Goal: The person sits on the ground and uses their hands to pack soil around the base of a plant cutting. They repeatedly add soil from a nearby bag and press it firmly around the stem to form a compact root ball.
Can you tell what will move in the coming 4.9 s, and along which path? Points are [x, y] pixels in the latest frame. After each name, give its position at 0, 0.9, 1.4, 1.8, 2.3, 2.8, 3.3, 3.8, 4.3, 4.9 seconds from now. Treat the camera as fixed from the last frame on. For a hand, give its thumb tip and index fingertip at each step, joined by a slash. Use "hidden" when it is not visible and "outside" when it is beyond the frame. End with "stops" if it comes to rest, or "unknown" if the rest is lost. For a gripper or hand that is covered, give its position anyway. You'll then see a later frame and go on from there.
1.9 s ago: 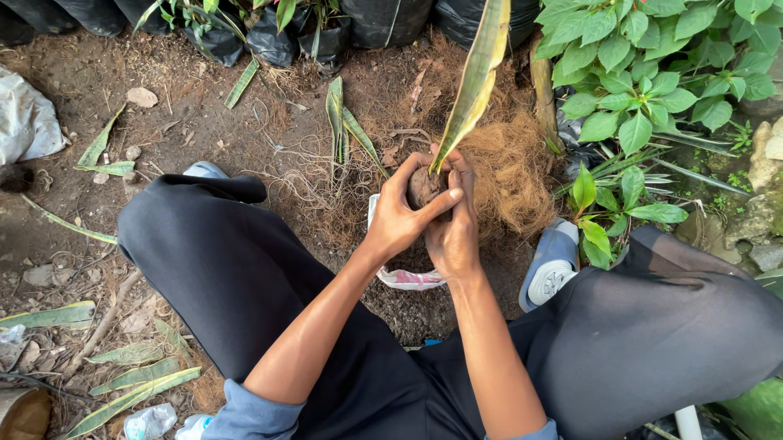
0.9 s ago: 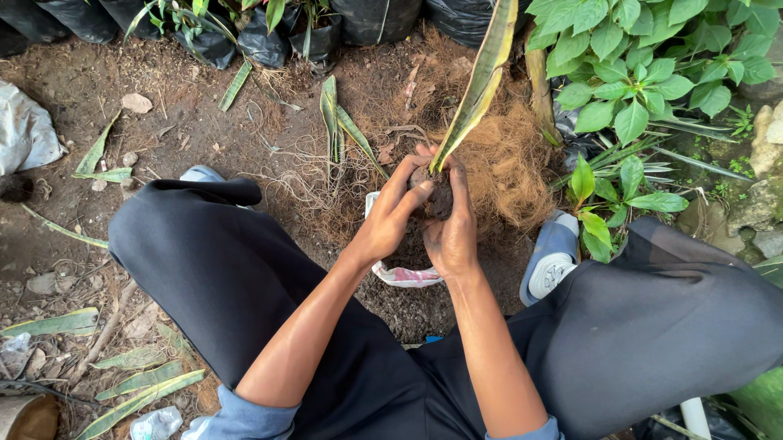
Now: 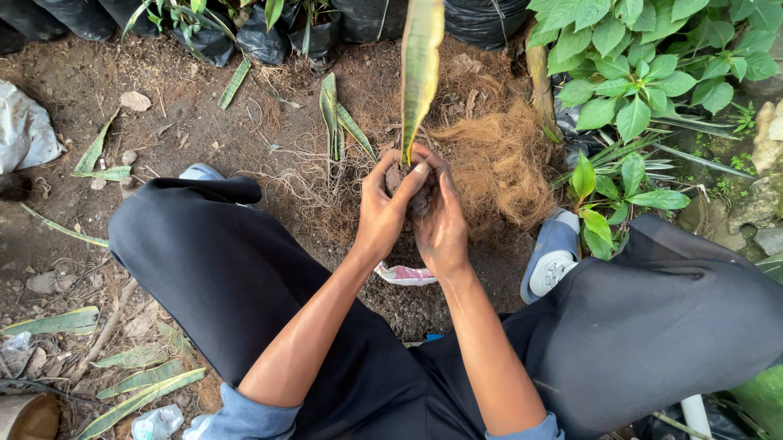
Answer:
snake plant cutting with soil ball: [407, 180] [404, 184] [384, 186] [386, 184] [386, 185] [384, 177] [388, 188] [402, 191] [397, 191] [406, 191]
left hand: [424, 171]/[422, 162] [409, 160]/[415, 162] [369, 149]/[381, 141] [367, 148]/[391, 146] [364, 150]/[391, 148] [355, 141]/[390, 141] [366, 144]/[397, 146] [381, 152]/[411, 153] [377, 151]/[412, 153] [372, 160]/[411, 151]
right hand: [446, 175]/[419, 150] [441, 177]/[417, 146] [382, 205]/[388, 158] [402, 193]/[394, 153] [400, 187]/[386, 157] [396, 195]/[386, 155] [408, 192]/[389, 164] [397, 196]/[399, 171] [412, 195]/[400, 176] [401, 201]/[401, 171]

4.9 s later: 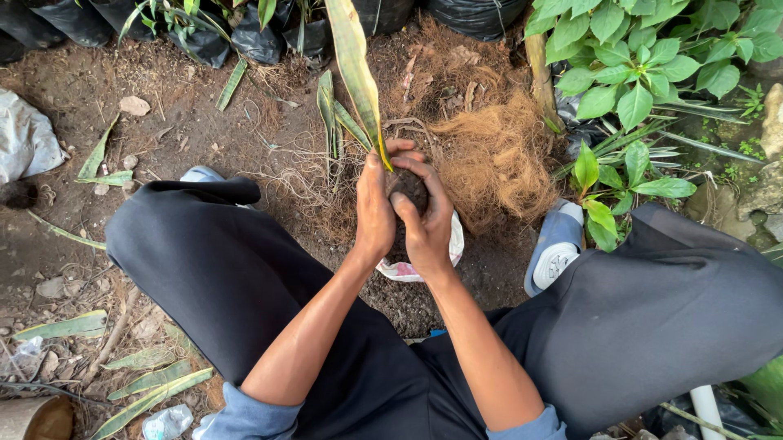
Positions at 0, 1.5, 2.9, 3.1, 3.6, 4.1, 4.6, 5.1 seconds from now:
left hand: [368, 157]/[408, 147] [391, 161]/[419, 153] [349, 147]/[394, 142] [352, 145]/[399, 141] [363, 148]/[405, 147] [378, 155]/[410, 153] [367, 150]/[406, 153] [373, 148]/[407, 158]
right hand: [398, 197]/[397, 167] [424, 189]/[409, 179] [399, 192]/[393, 156] [403, 192]/[391, 156] [404, 192]/[393, 158] [413, 186]/[400, 163] [397, 196]/[395, 160] [400, 184]/[404, 168]

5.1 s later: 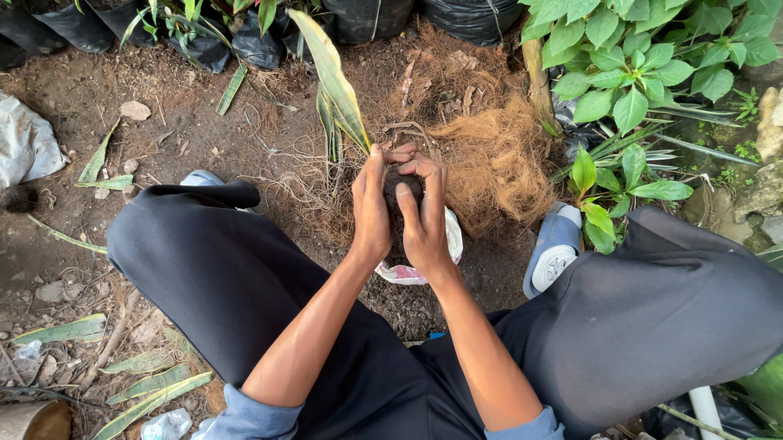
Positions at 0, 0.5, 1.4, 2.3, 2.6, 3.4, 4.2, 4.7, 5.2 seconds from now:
left hand: [372, 151]/[406, 162] [374, 145]/[392, 166] [381, 144]/[397, 163] [390, 149]/[409, 165] [392, 149]/[408, 164] [410, 171]/[406, 145] [402, 192]/[412, 149] [390, 175]/[410, 141] [361, 157]/[393, 133]
right hand: [399, 187]/[403, 171] [400, 189]/[399, 178] [405, 187]/[401, 171] [425, 180]/[427, 171] [417, 183]/[415, 172] [436, 169]/[417, 141] [417, 190]/[411, 154] [414, 194]/[406, 161] [397, 204]/[403, 150]

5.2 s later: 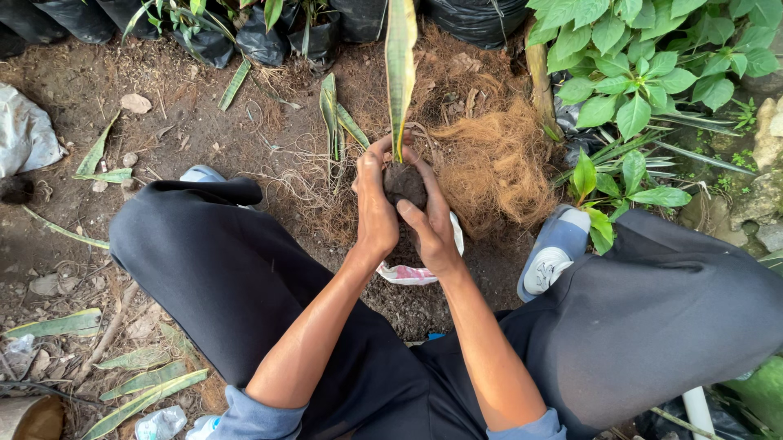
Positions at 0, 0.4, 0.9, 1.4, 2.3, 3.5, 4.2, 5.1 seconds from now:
snake plant cutting with soil ball: [403, 183] [408, 180] [414, 181] [416, 178] [421, 180] [414, 176] [398, 182] [392, 179]
left hand: [367, 156]/[399, 133] [366, 157]/[395, 131] [359, 150]/[386, 121] [435, 176]/[430, 154] [411, 157]/[431, 149] [433, 173]/[425, 156] [376, 156]/[397, 134] [348, 147]/[384, 134]
right hand: [401, 204]/[408, 150] [406, 191]/[411, 151] [412, 188]/[415, 155] [458, 177]/[459, 137] [461, 173]/[441, 136] [469, 174]/[436, 136] [416, 182]/[404, 150] [384, 205]/[397, 153]

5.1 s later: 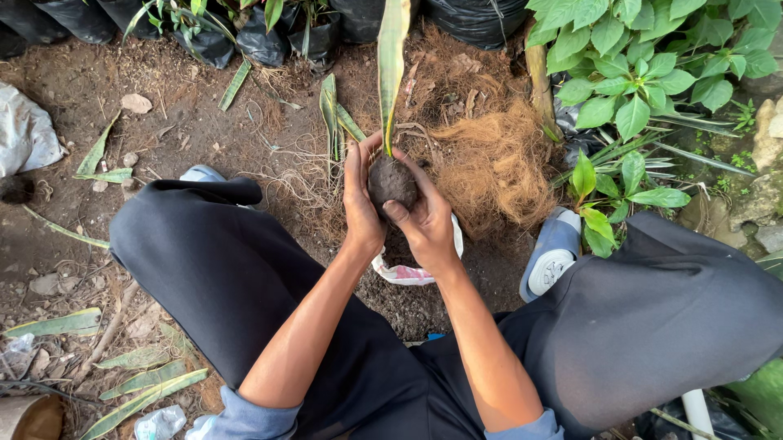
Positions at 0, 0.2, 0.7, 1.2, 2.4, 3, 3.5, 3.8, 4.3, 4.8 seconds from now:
snake plant cutting with soil ball: [391, 180] [396, 176] [401, 177] [407, 173] [421, 178] [401, 178] [412, 177] [407, 182] [399, 186] [392, 191]
left hand: [348, 148]/[383, 134] [349, 143]/[387, 128] [356, 147]/[388, 130] [360, 146]/[404, 127] [397, 167]/[419, 132] [395, 151]/[402, 138] [389, 155]/[407, 139] [387, 153]/[411, 138] [356, 154]/[390, 128] [352, 152]/[389, 131]
right hand: [384, 205]/[397, 153] [383, 207]/[402, 149] [385, 207]/[407, 149] [393, 201]/[424, 143] [410, 191]/[421, 158] [423, 192]/[423, 141] [454, 177]/[434, 136] [441, 174]/[422, 138] [395, 196]/[404, 158] [393, 202]/[395, 161]

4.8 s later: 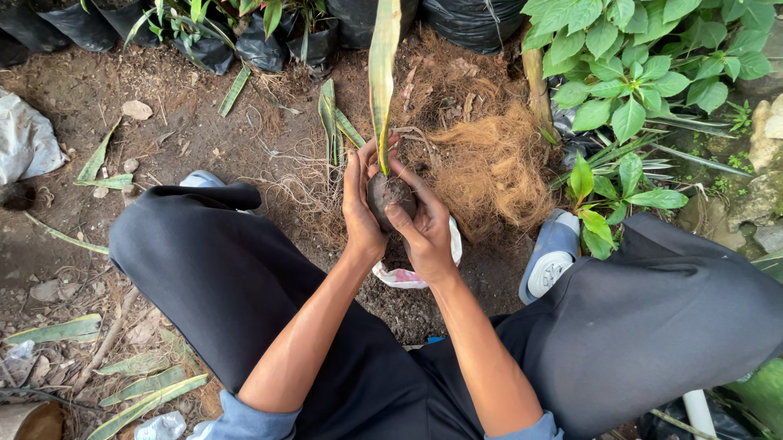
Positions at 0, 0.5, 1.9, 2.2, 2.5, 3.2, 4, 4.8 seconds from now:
snake plant cutting with soil ball: [390, 194] [390, 196] [394, 194] [396, 194] [402, 188] [405, 194] [420, 197] [370, 175]
left hand: [350, 156]/[387, 135] [357, 156]/[391, 137] [366, 153]/[400, 140] [370, 155]/[400, 139] [423, 180]/[426, 161] [386, 179]/[399, 153] [416, 192]/[429, 172] [352, 147]/[370, 143]
right hand: [391, 206]/[393, 165] [401, 200]/[396, 167] [403, 199]/[395, 167] [418, 190]/[400, 164] [439, 183]/[451, 148] [413, 195]/[409, 173] [440, 192]/[427, 176] [421, 183]/[422, 172]

